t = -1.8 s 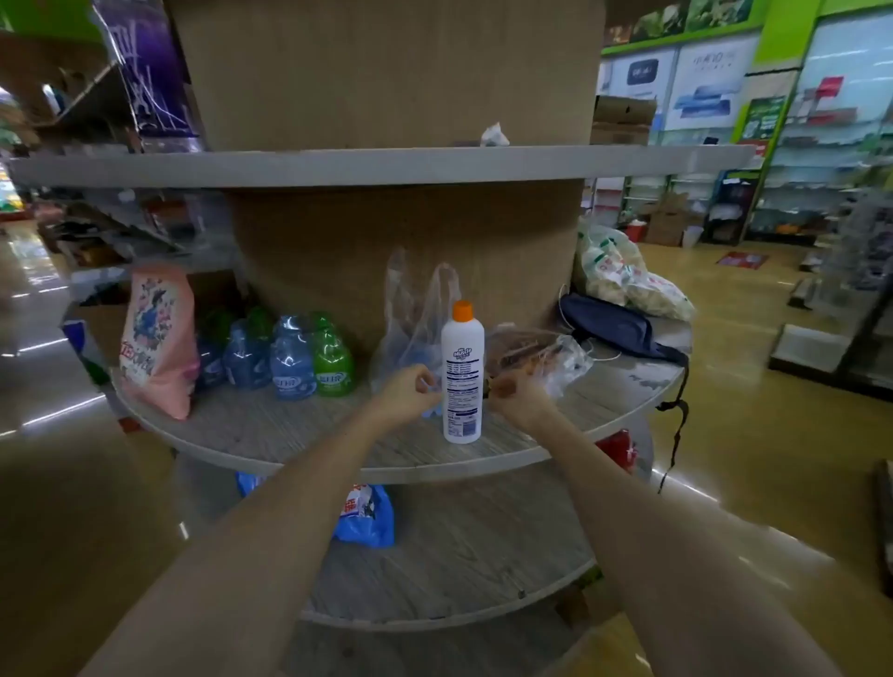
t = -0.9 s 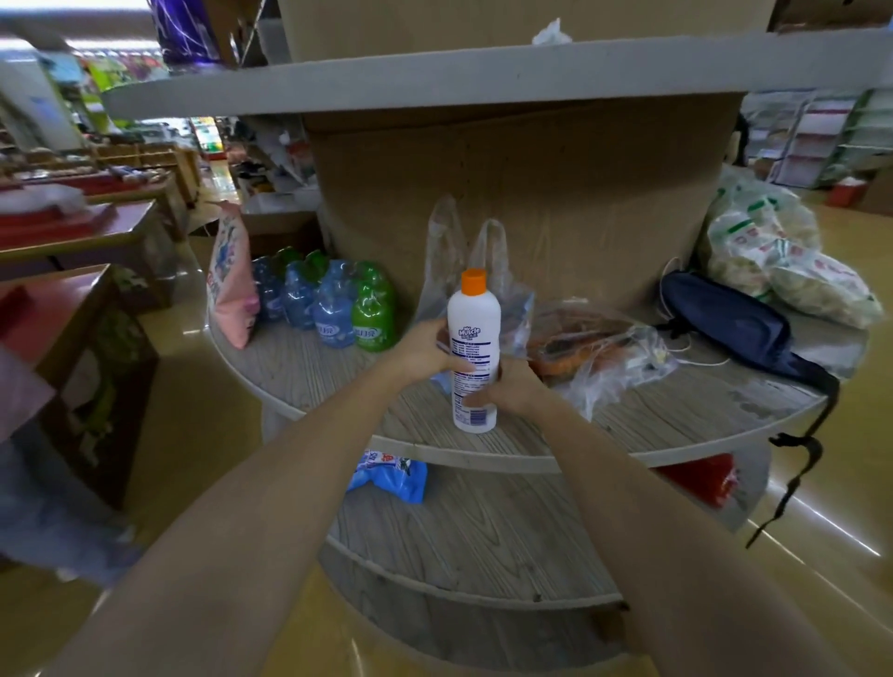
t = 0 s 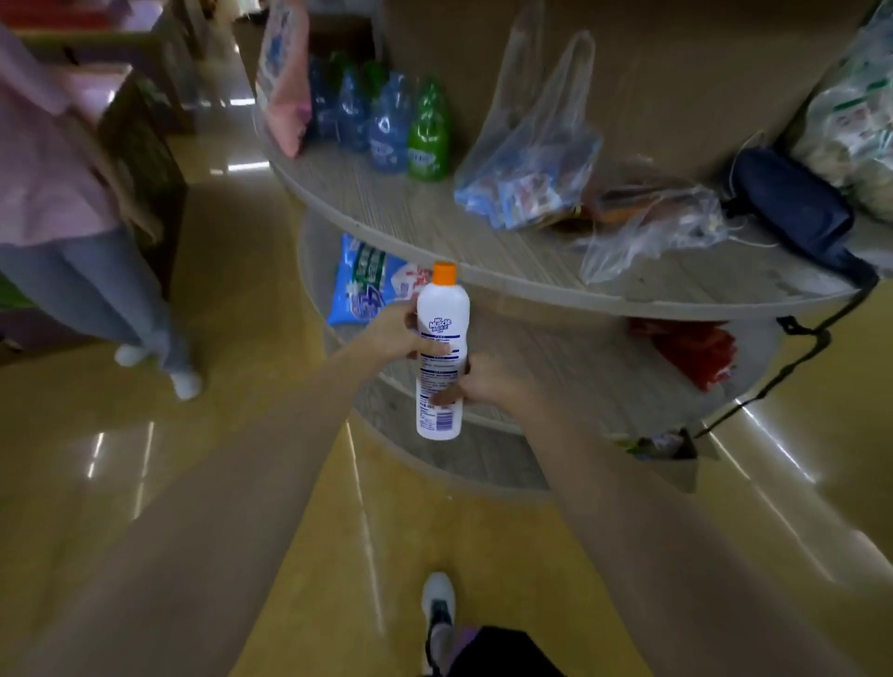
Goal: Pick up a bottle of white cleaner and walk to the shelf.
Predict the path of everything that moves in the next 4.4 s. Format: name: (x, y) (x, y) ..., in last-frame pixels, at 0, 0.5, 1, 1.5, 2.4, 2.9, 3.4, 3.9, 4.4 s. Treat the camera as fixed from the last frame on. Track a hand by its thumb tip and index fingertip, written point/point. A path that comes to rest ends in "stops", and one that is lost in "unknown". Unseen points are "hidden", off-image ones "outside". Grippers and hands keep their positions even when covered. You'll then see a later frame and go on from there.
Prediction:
white cleaner bottle with orange cap: (441, 355) (413, 450) (278, 647) outside hidden hidden hidden hidden hidden
left hand: (446, 352)/(439, 321) (418, 442)/(404, 423) (264, 621)/(240, 632) outside unknown
right hand: (431, 400)/(435, 376) (425, 497)/(415, 473) (332, 667)/(304, 658) outside unknown

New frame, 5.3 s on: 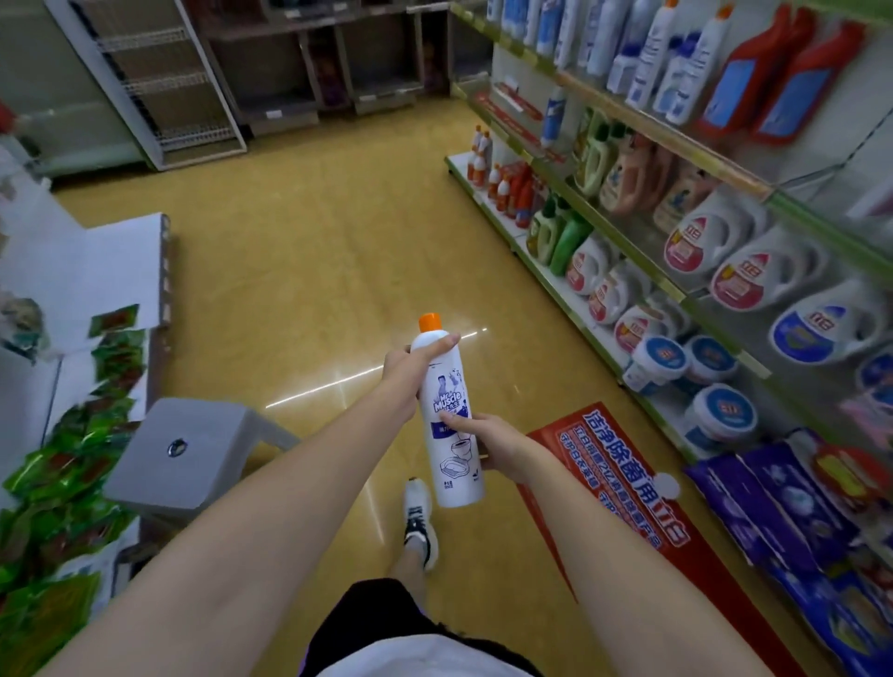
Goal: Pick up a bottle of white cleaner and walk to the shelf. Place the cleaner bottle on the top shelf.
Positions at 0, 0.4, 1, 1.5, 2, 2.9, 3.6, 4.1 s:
white cleaner bottle with orange cap: (446, 412) (470, 253) (491, 146) (499, 82) (513, 13) outside outside outside
left hand: (463, 338)/(442, 352) (480, 180)/(464, 216) (494, 107)/(490, 126) (507, 46)/(500, 62) outside outside outside outside
right hand: (436, 421)/(439, 430) (460, 250)/(465, 261) (481, 139)/(488, 151) (494, 78)/(497, 86) (506, 7)/(511, 21) outside outside outside

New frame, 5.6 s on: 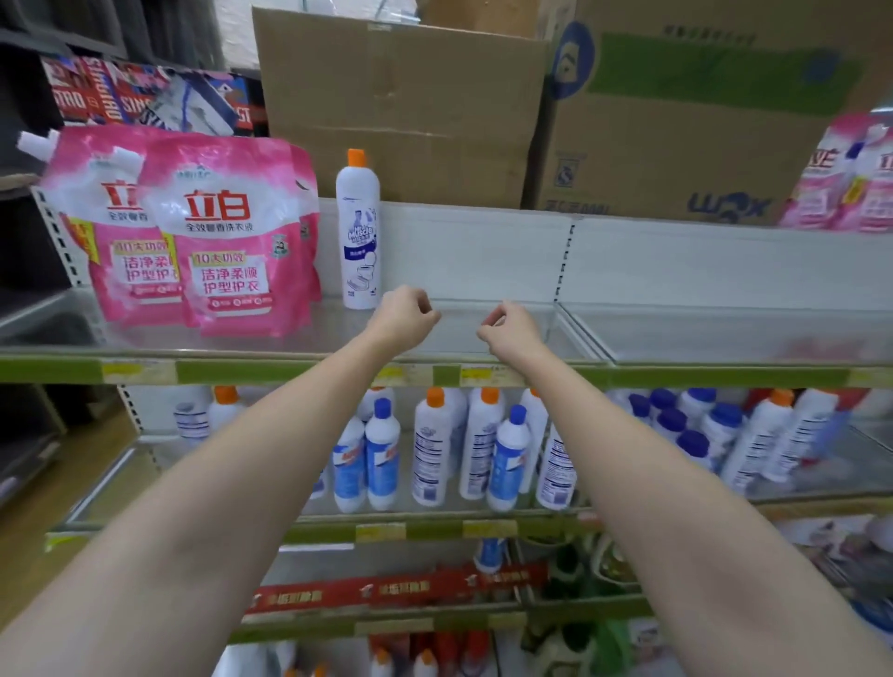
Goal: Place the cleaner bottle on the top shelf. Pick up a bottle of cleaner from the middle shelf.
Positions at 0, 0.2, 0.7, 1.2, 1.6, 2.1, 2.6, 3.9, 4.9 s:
white cleaner bottle with orange cap: (557, 463) (557, 463) (557, 463) (557, 463) (557, 463) (564, 448) (569, 450) (563, 608) (535, 591)
left hand: (434, 312)/(428, 322) (451, 341)/(443, 348) (465, 469)/(455, 481) (549, 457)/(546, 464) (569, 459)/(562, 457) (585, 427)/(556, 404) (590, 431)/(564, 413) (570, 532)/(540, 530) (557, 537)/(531, 526)
right hand: (482, 331)/(486, 328) (498, 366)/(505, 363) (523, 474)/(527, 475) (608, 486)/(609, 483) (613, 486)/(612, 481) (568, 482)/(566, 465) (568, 479)/(567, 464) (565, 662)/(552, 626) (546, 650)/(541, 596)

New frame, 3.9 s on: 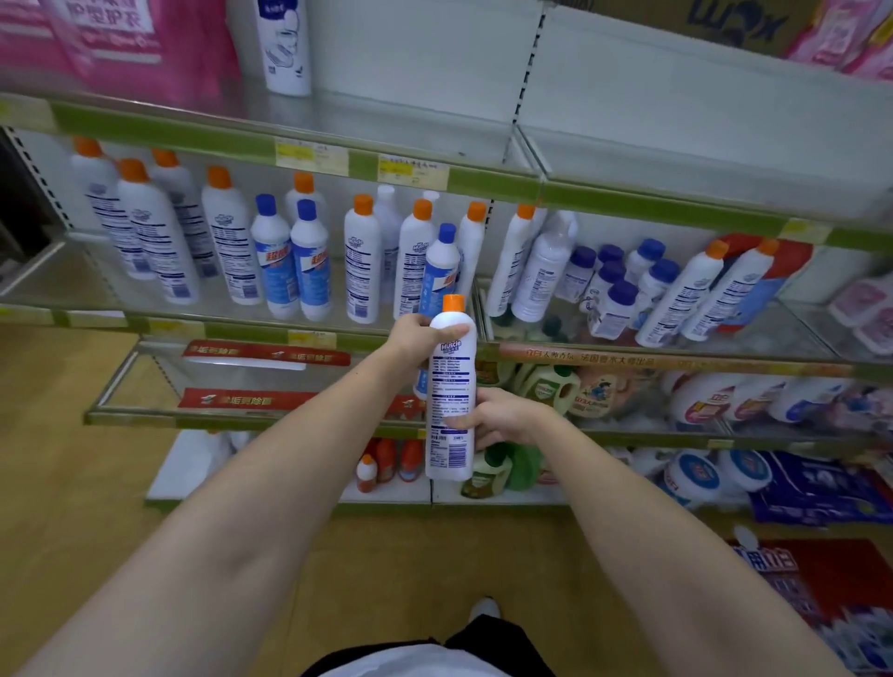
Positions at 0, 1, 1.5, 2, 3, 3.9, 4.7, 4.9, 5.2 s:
white cleaner bottle with orange cap: (451, 389) (422, 367) (407, 338) (383, 194) (355, 2) outside stops
left hand: (467, 328)/(444, 330) (447, 323)/(431, 320) (427, 280)/(422, 281) (407, 126)/(394, 128) outside outside (270, 52)/(270, 63) (252, 148)/(248, 158) (252, 230)/(251, 237)
right hand: (443, 426)/(443, 407) (421, 409)/(435, 381) (392, 384)/(403, 361) (366, 253)/(382, 229) (341, 48)/(363, 47) (333, 57)/(355, 61) (342, 128)/(333, 120) (335, 200)/(330, 203) (345, 264)/(348, 269)

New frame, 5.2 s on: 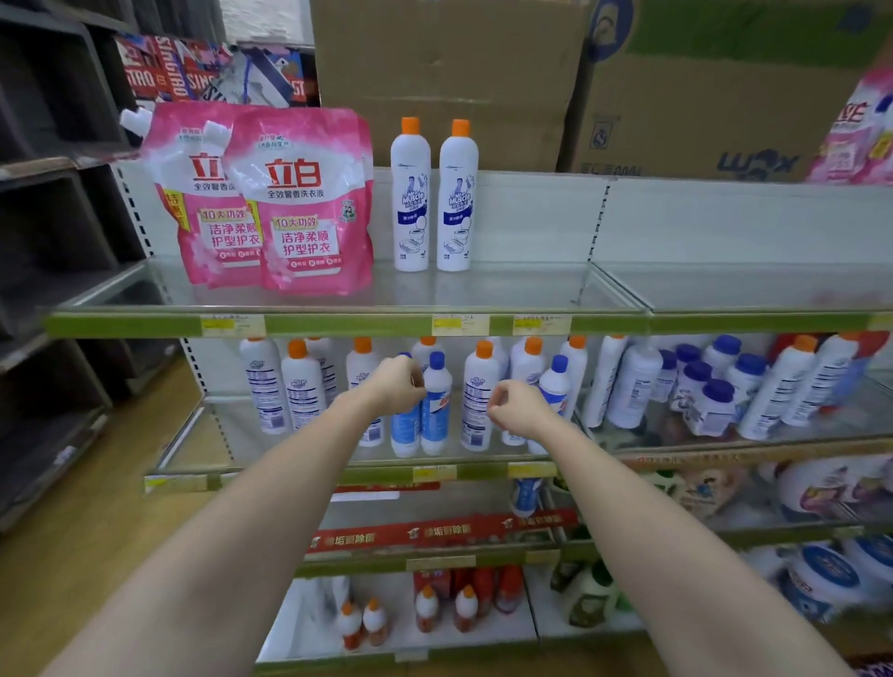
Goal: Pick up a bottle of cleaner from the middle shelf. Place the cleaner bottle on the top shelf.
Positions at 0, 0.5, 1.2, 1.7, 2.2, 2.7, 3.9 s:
white cleaner bottle with orange cap: (479, 396) (479, 396) (480, 397) (493, 400) (513, 461) (569, 502) (668, 503)
left hand: (417, 392)/(414, 398) (449, 413)/(444, 419) (464, 430)/(459, 426) (468, 418)/(461, 412) (539, 429)/(536, 417) (601, 463)/(581, 451) (688, 419)/(639, 429)
right hand: (495, 410)/(495, 412) (509, 422)/(508, 422) (469, 417)/(478, 405) (482, 422)/(489, 412) (495, 495)/(507, 480) (551, 541)/(548, 512) (649, 534)/(639, 509)

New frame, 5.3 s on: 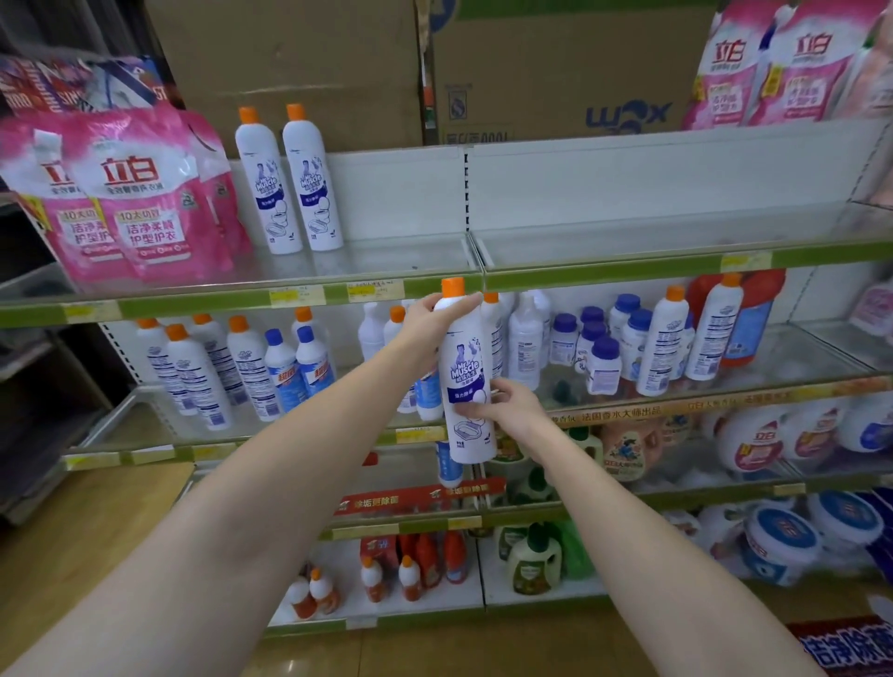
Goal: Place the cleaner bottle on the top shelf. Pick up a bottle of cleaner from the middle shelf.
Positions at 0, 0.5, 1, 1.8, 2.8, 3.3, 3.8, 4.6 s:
white cleaner bottle with orange cap: (465, 373) (404, 264) (331, 183) (260, 193) (255, 189) (257, 186) (257, 186) hidden
left hand: (482, 298)/(468, 304) (417, 184)/(406, 193) (321, 91)/(323, 105) (254, 133)/(240, 116) (219, 142)/(225, 142) (357, 218)/(354, 228) (456, 336)/(447, 342) (628, 340)/(623, 346)
right hand: (454, 406)/(468, 388) (393, 305)/(410, 294) (321, 222)/(341, 216) (248, 221)/(272, 222) (276, 240)/(292, 235) (391, 267)/(387, 260) (494, 354)/(491, 351) (661, 372)/(661, 372)

